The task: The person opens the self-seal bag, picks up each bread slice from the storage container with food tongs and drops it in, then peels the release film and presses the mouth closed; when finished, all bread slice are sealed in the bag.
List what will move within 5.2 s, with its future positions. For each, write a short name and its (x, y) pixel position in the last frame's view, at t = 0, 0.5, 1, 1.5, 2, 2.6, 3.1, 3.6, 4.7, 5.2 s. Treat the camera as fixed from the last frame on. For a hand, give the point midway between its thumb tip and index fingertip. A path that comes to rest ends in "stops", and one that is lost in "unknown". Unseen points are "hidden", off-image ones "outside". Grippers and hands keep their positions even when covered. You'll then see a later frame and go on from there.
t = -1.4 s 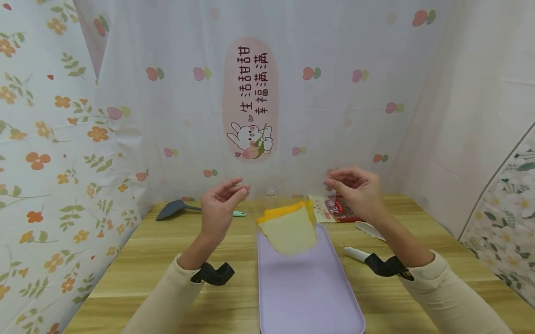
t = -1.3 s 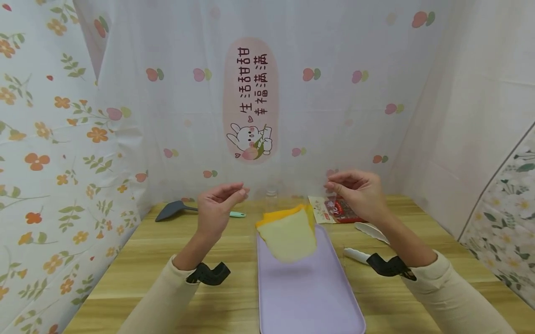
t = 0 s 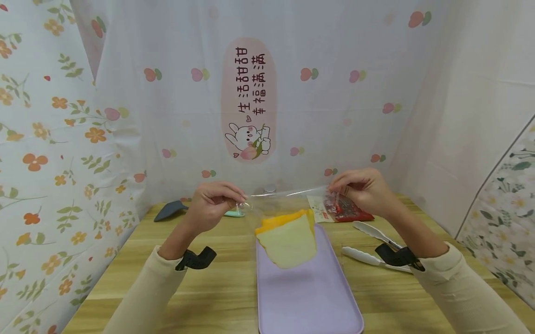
clear self-seal bag with bread slices: (286, 229) (284, 227) (282, 228) (285, 227) (287, 227) (276, 225) (269, 231) (274, 232) (260, 232) (249, 234)
left hand: (242, 203) (243, 199) (243, 201) (245, 205) (251, 205) (260, 185) (269, 187) (270, 185) (235, 190) (215, 203)
right hand: (338, 191) (336, 189) (326, 196) (326, 194) (330, 194) (323, 202) (277, 202) (274, 204) (312, 217) (296, 207)

